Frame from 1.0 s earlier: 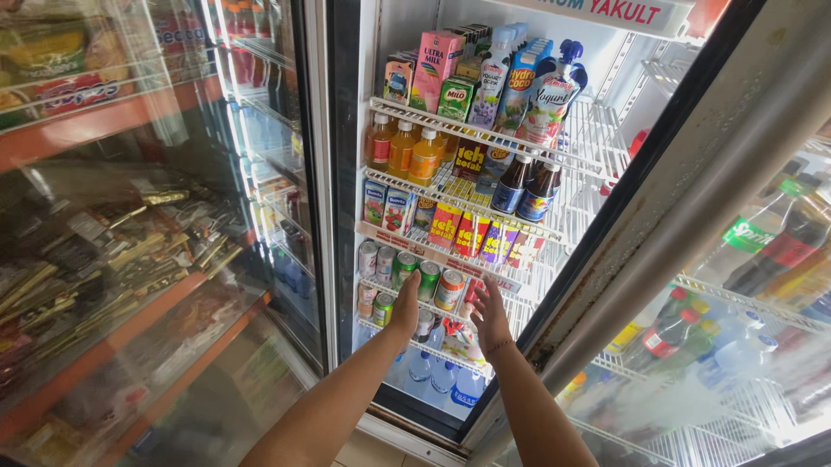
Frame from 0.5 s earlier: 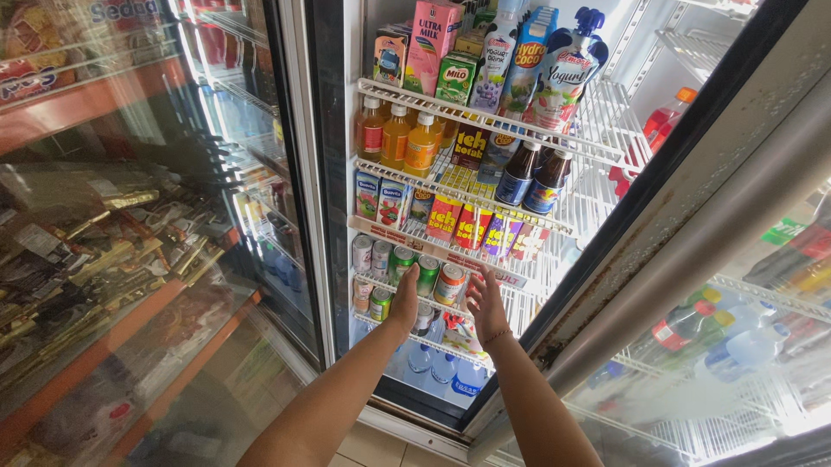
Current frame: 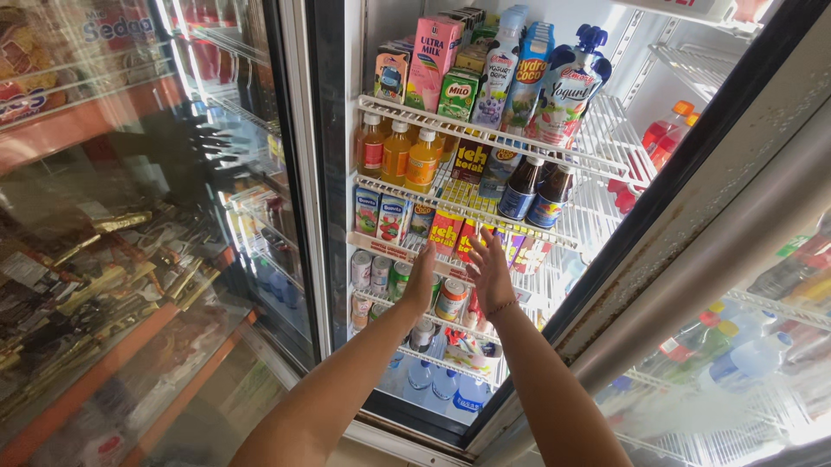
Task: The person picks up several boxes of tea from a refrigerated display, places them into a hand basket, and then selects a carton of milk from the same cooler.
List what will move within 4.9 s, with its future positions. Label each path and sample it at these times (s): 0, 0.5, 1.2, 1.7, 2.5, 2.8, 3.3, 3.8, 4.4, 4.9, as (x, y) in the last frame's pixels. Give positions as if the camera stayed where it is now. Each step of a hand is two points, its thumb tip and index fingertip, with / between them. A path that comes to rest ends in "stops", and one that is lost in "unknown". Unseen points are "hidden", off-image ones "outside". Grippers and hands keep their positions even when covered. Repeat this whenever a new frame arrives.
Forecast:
pink Ultra Milk carton: (431, 65) (431, 65) (431, 65) (431, 65) (431, 65) (426, 59) (423, 55) (428, 71) (420, 137) (404, 223)
left hand: (434, 243)/(435, 241) (436, 216)/(440, 215) (423, 141)/(428, 137) (394, 53)/(399, 53) (420, 19)/(419, 33) (404, 26)/(415, 41) (399, 41)/(417, 33) (397, 44)/(422, 37) (402, 90)/(411, 95) (360, 172)/(378, 169)
right hand: (499, 233)/(481, 227) (498, 212)/(482, 205) (489, 151)/(473, 141) (490, 73)/(473, 69) (477, 41)/(461, 55) (478, 41)/(458, 53) (456, 52)/(442, 52) (475, 52)/(452, 47) (480, 109)/(438, 100) (476, 193)/(421, 174)

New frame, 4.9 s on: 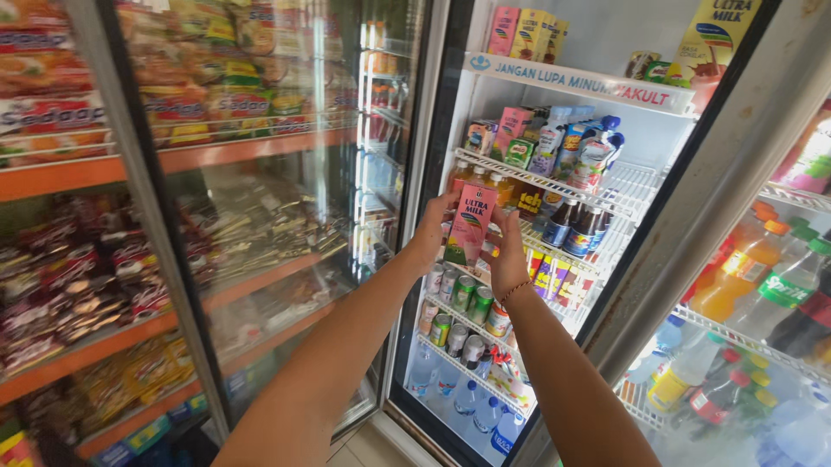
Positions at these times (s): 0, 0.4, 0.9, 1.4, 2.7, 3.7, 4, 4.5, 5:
pink Ultra Milk carton: (470, 226) (430, 254) (352, 287) (233, 325) outside outside outside outside outside
left hand: (450, 191)/(464, 198) (415, 215)/(425, 220) (332, 252)/(352, 252) (204, 286)/(223, 279) outside outside outside outside outside/(20, 454)
right hand: (517, 208)/(490, 200) (476, 232)/(445, 225) (398, 248)/(364, 243) (280, 277)/(255, 280) outside outside outside/(17, 465) (72, 403)/(82, 422) (135, 372)/(138, 385)

